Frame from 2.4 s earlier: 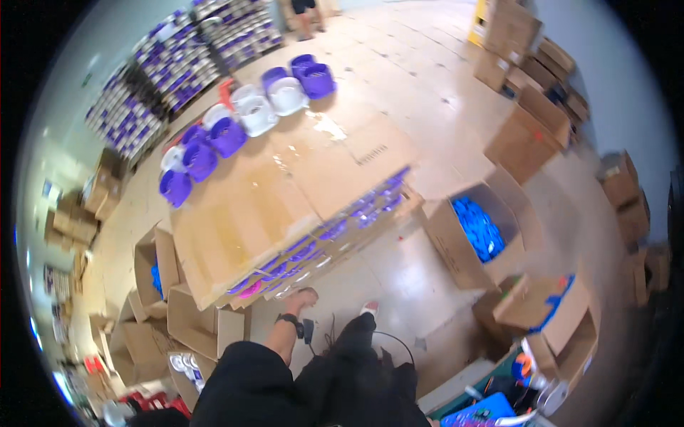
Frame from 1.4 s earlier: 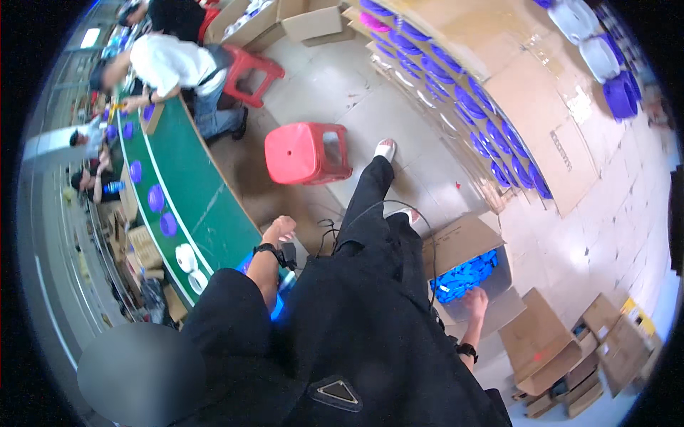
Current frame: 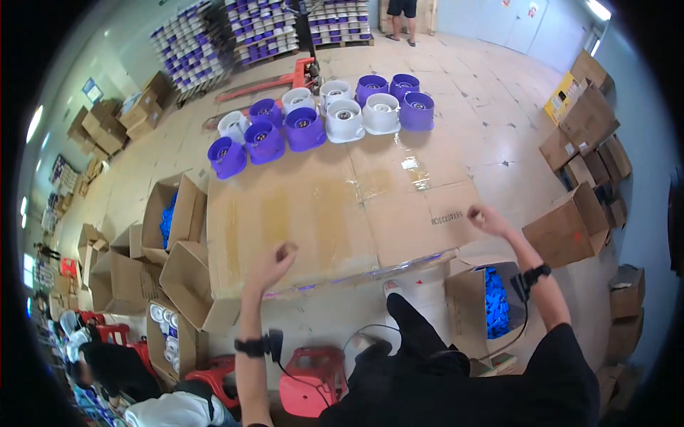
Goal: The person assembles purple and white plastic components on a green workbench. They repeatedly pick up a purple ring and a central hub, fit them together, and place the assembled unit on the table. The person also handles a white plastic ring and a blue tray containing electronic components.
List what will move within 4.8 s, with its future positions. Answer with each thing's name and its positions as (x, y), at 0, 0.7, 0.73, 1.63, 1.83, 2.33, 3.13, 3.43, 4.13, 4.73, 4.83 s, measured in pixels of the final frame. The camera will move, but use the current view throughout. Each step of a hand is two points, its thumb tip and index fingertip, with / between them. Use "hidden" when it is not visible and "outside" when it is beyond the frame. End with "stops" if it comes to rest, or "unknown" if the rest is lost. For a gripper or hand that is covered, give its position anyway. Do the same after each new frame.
purple plastic housing: (417, 111) (417, 111) (417, 111) (412, 116) (414, 125) (420, 130) (454, 137) (438, 163) (317, 407) outside outside
purple plastic housing: (404, 86) (404, 86) (404, 86) (401, 86) (403, 92) (405, 97) (436, 104) (410, 117) outside outside outside
purple plastic housing: (372, 89) (372, 89) (372, 89) (369, 91) (369, 91) (371, 96) (376, 124) (310, 196) outside outside outside
white plastic housing: (382, 113) (382, 113) (382, 113) (377, 122) (378, 121) (384, 129) (416, 148) (362, 228) outside outside outside
left hand: (293, 254)/(293, 250) (370, 107)/(373, 86) (370, 108)/(374, 88) (367, 111)/(370, 101) (369, 110)/(371, 104) (373, 118)/(375, 115) (397, 145)/(387, 143) (340, 218)/(330, 210) outside outside outside
right hand: (472, 221)/(470, 217) (412, 108)/(398, 92) (412, 108)/(398, 92) (409, 107)/(404, 98) (411, 108)/(408, 103) (417, 118)/(413, 114) (451, 129)/(446, 118) (427, 142)/(423, 128) (289, 395)/(282, 398) outside outside

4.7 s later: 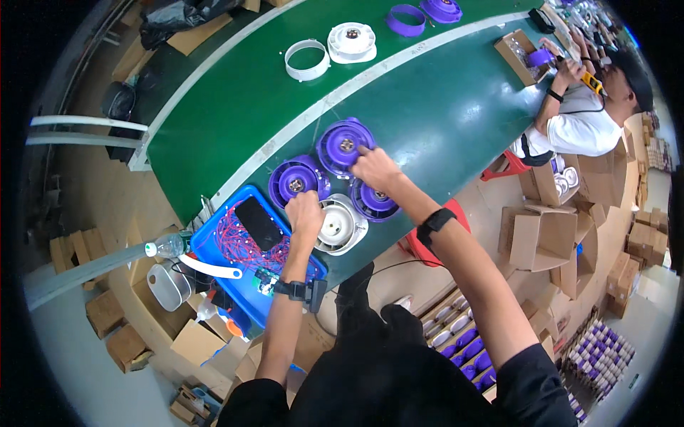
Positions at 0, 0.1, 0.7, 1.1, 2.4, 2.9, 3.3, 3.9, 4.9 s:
white plastic housing: outside outside outside outside (472, 419) outside outside (501, 275) (448, 131)
white plastic housing: outside outside outside outside outside outside outside (542, 233) (425, 89)
purple plastic housing: (502, 423) (502, 423) (502, 423) (502, 423) (498, 406) (487, 419) (501, 404) (437, 176) (412, 158)
white plastic housing: (507, 424) (507, 424) (507, 424) (507, 424) (507, 418) (506, 425) (540, 395) (444, 123) (366, 112)
left hand: (316, 207)/(312, 203) (315, 205)/(311, 202) (385, 197)/(391, 173) (538, 381)/(544, 379) (503, 413)/(503, 414) (499, 418)/(500, 419) (518, 395)/(525, 397) (437, 152)/(432, 147) (379, 128)/(372, 129)
right hand: (364, 174)/(362, 175) (358, 172)/(351, 169) (492, 357)/(496, 352) outside outside outside outside (525, 276)/(529, 274) (464, 196)/(459, 180)

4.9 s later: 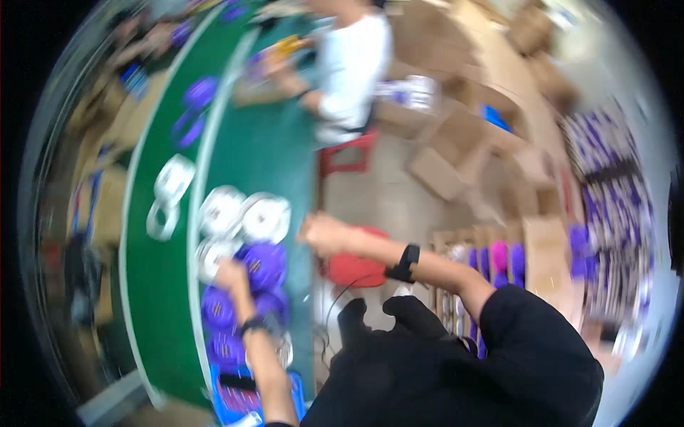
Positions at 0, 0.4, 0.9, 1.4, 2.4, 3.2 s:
white plastic housing: (218, 259) hidden hidden hidden hidden (320, 269)
purple plastic housing: (582, 273) (582, 273) (582, 273) (568, 273) (566, 285) (561, 287)
purple plastic housing: (592, 271) (592, 271) (592, 271) (584, 274) (582, 275) (579, 266)
purple plastic housing: (582, 244) (582, 244) (582, 244) (576, 244) (563, 248) (467, 229)
white plastic housing: (591, 246) (591, 246) (591, 246) (590, 249) (581, 233) (464, 186)
left hand: (235, 258)/(234, 262) (272, 242)/(260, 225) (558, 199)/(562, 193) (579, 238)/(587, 245) (565, 238)/(566, 236) (462, 213)/(454, 212)
right hand: (319, 244)/(305, 238) (519, 298)/(518, 291) (585, 277)/(590, 275) (574, 276)/(575, 275) (570, 287)/(571, 284) (570, 281)/(570, 280)

